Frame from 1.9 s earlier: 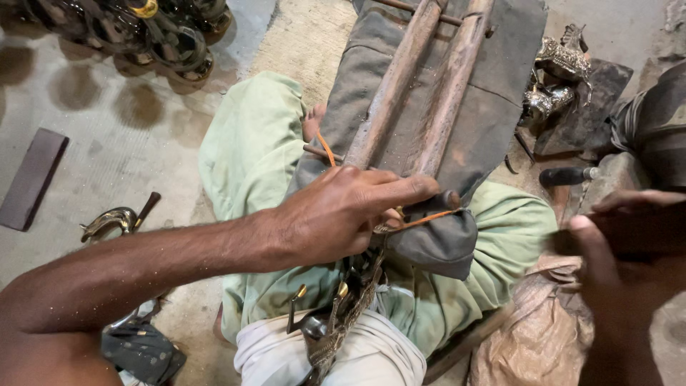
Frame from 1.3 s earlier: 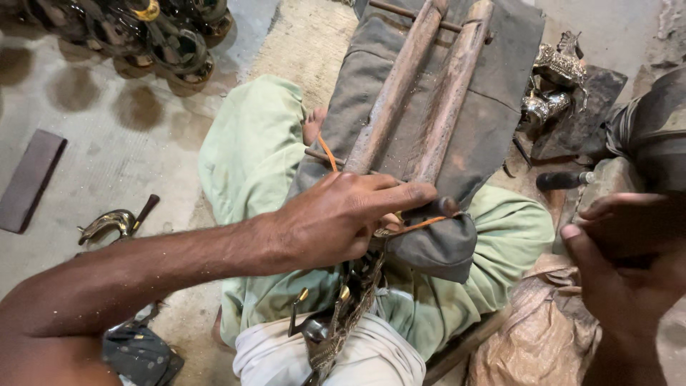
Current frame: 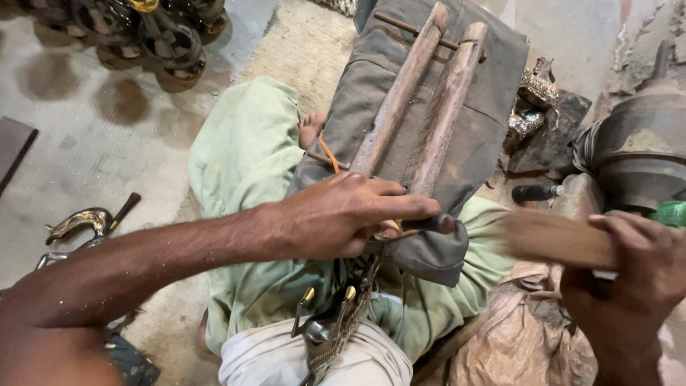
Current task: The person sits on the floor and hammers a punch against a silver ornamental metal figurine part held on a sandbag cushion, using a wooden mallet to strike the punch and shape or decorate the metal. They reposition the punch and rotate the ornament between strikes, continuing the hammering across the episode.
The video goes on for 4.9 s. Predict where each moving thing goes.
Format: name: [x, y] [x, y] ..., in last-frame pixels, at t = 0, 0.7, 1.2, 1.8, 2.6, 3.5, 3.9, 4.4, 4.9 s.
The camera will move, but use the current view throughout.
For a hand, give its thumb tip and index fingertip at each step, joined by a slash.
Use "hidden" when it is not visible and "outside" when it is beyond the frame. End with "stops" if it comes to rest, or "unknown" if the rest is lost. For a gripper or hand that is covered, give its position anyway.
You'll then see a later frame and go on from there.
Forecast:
wooden mallet stick: [573, 242] [586, 219] [568, 226] [637, 172] [682, 167] [541, 204] [534, 210] [487, 235] [540, 256]
dark steel punch: [424, 224] [437, 218] [421, 205] [410, 194] [410, 202] [420, 202] [420, 194] [428, 215] [408, 216]
left hand: [374, 228]/[437, 210] [404, 217]/[463, 214] [396, 207]/[445, 200] [393, 209]/[428, 174] [385, 211]/[429, 192] [385, 206]/[441, 186] [390, 193]/[441, 183] [397, 213]/[438, 206] [365, 219]/[413, 212]
right hand: [587, 251]/[600, 233] [593, 234]/[629, 223] [607, 236]/[617, 224] [604, 199]/[624, 179] [594, 199]/[649, 176] [603, 225]/[608, 193] [575, 242]/[601, 210] [460, 272]/[496, 250] [473, 273]/[489, 274]

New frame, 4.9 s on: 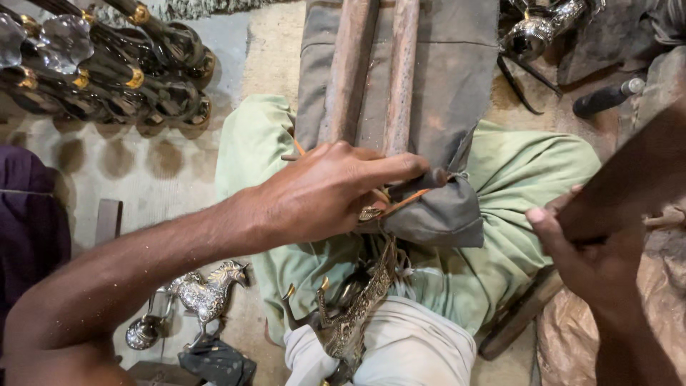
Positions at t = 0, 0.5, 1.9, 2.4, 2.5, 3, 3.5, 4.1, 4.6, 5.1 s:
wooden mallet stick: [627, 177] [616, 125] [526, 182] [575, 187] [523, 187] [495, 131] [559, 51] [482, 128] [508, 146] [551, 170]
dark steel punch: [418, 182] [394, 173] [407, 186] [415, 186] [413, 186] [352, 187] [360, 190] [362, 188] [365, 187] [232, 238]
left hand: [376, 199]/[421, 177] [347, 203]/[404, 149] [363, 208]/[416, 169] [370, 203]/[421, 169] [366, 191]/[414, 167] [360, 203]/[343, 160] [363, 203]/[352, 172] [362, 202]/[358, 164] [363, 201]/[362, 168] [279, 248]/[262, 226]
right hand: [541, 220]/[561, 216] [541, 185]/[570, 178] [573, 195]/[583, 190] [559, 208]/[584, 203] [552, 210]/[581, 200] [570, 152]/[573, 100] [573, 115]/[538, 71] [616, 113]/[588, 66] [621, 133]/[610, 84] [542, 224]/[559, 193]

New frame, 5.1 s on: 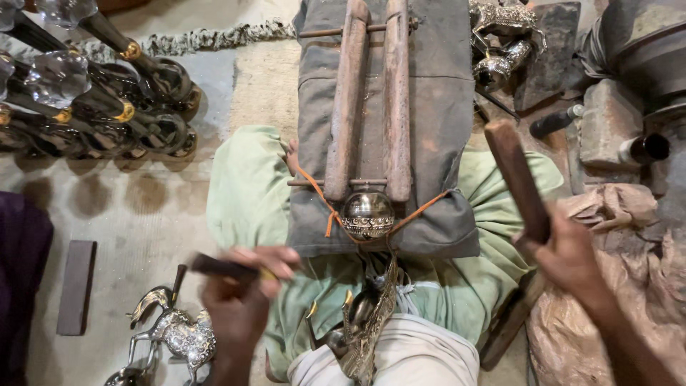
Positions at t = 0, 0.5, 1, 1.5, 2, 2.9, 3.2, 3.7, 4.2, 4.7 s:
wooden mallet stick: [520, 184] [452, 277] [452, 277] [452, 277] [452, 277] [452, 255] [510, 200] [493, 202] [486, 193] [498, 207]
dark steel punch: [230, 269] [339, 244] [522, 237] [479, 229] [396, 241] [369, 143] [376, 167] [383, 165] hidden hidden
silver horse figurine on a ball: [373, 320] [369, 329] [392, 342] [363, 299] [378, 288] stops
left hand: [279, 276]/[261, 254] [345, 267]/[357, 255] [504, 249]/[499, 234] [444, 244]/[456, 224] [388, 230]/[395, 206] [362, 167]/[378, 123] [352, 180]/[378, 151] [348, 181]/[382, 148] [342, 186]/[384, 151] [345, 186]/[381, 156]
right hand: [516, 234]/[526, 205] [385, 279]/[372, 256] [380, 269]/[358, 259] [362, 280]/[353, 269] [406, 285]/[405, 283] [428, 234]/[445, 202] [468, 226]/[491, 206] [499, 217]/[530, 177] [521, 207]/[540, 171] [535, 219]/[560, 181]

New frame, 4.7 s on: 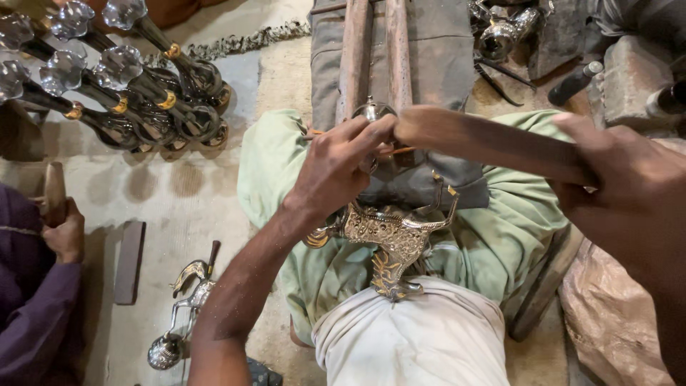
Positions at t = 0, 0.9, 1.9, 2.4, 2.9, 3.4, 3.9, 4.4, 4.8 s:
wooden mallet stick: [502, 145] [494, 133] [506, 103] [485, 101] [471, 106] [468, 96] [458, 93] [455, 89] [441, 106]
left hand: [360, 157]/[391, 120] [356, 148]/[386, 112] [344, 145]/[374, 103] [355, 136]/[368, 113] [351, 138]/[359, 120] [361, 132]/[358, 122] [354, 133]/[353, 126] [345, 136]/[352, 122] [346, 139]/[347, 125]
right hand: [550, 168]/[568, 120] [570, 152]/[579, 119] [581, 110]/[591, 108] [577, 102]/[582, 95] [573, 116]/[578, 102] [569, 112]/[580, 96] [557, 94]/[571, 81] [553, 93]/[564, 80] [546, 105]/[551, 81]

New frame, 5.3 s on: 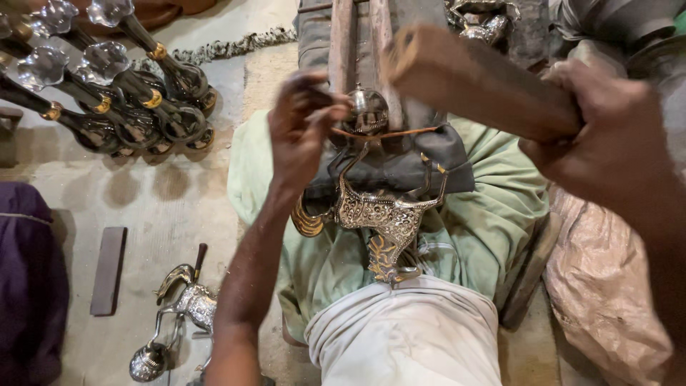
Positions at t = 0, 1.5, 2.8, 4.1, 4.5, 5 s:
wooden mallet stick: [488, 86] [483, 90] [432, 103] [388, 126] [377, 134] [419, 122]
dark steel punch: [319, 99] [371, 107] hidden hidden hidden hidden
left hand: [339, 112]/[324, 83] [348, 127]/[377, 94] [331, 134]/[354, 114] [351, 138]/[351, 127] [345, 136]/[347, 131] [326, 136]/[314, 123]
right hand: [523, 132]/[542, 92] [511, 141]/[512, 80] [513, 122]/[488, 84] [493, 120]/[456, 72] [493, 138]/[458, 85] [521, 138]/[492, 81]

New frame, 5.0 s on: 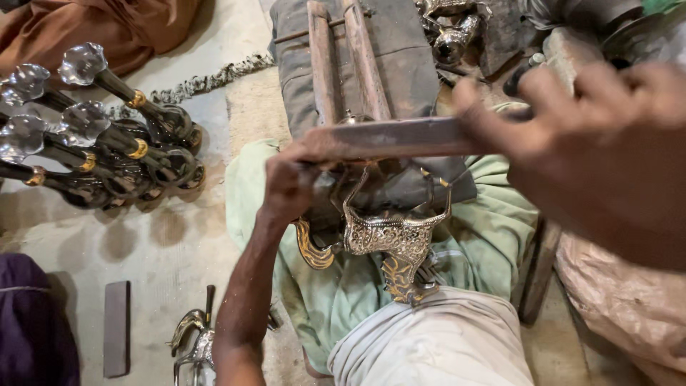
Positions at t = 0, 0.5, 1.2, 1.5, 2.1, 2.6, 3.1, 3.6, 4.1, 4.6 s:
wooden mallet stick: [413, 137] [464, 100] [473, 97] [429, 139] [423, 175] [439, 166] [430, 146] [405, 114] [353, 139] [420, 107]
dark steel punch: hidden [367, 117] [366, 125] [367, 130] [381, 145] [385, 135] [375, 133] hidden hidden hidden
left hand: [319, 158]/[306, 148] [359, 146]/[369, 98] [328, 159]/[372, 104] [338, 159]/[372, 109] [351, 165]/[385, 135] [351, 148]/[391, 122] [344, 151]/[381, 119] [330, 162]/[346, 117] [332, 175]/[314, 157] [334, 152]/[329, 115]
right hand: [517, 142]/[480, 90] [467, 161]/[485, 125] [468, 162]/[480, 122] [457, 169]/[466, 132] [434, 216]/[446, 194] [436, 216]/[453, 181] [451, 182]/[463, 144] [450, 139]/[449, 87] [448, 115]/[420, 80] [466, 121]/[469, 71]

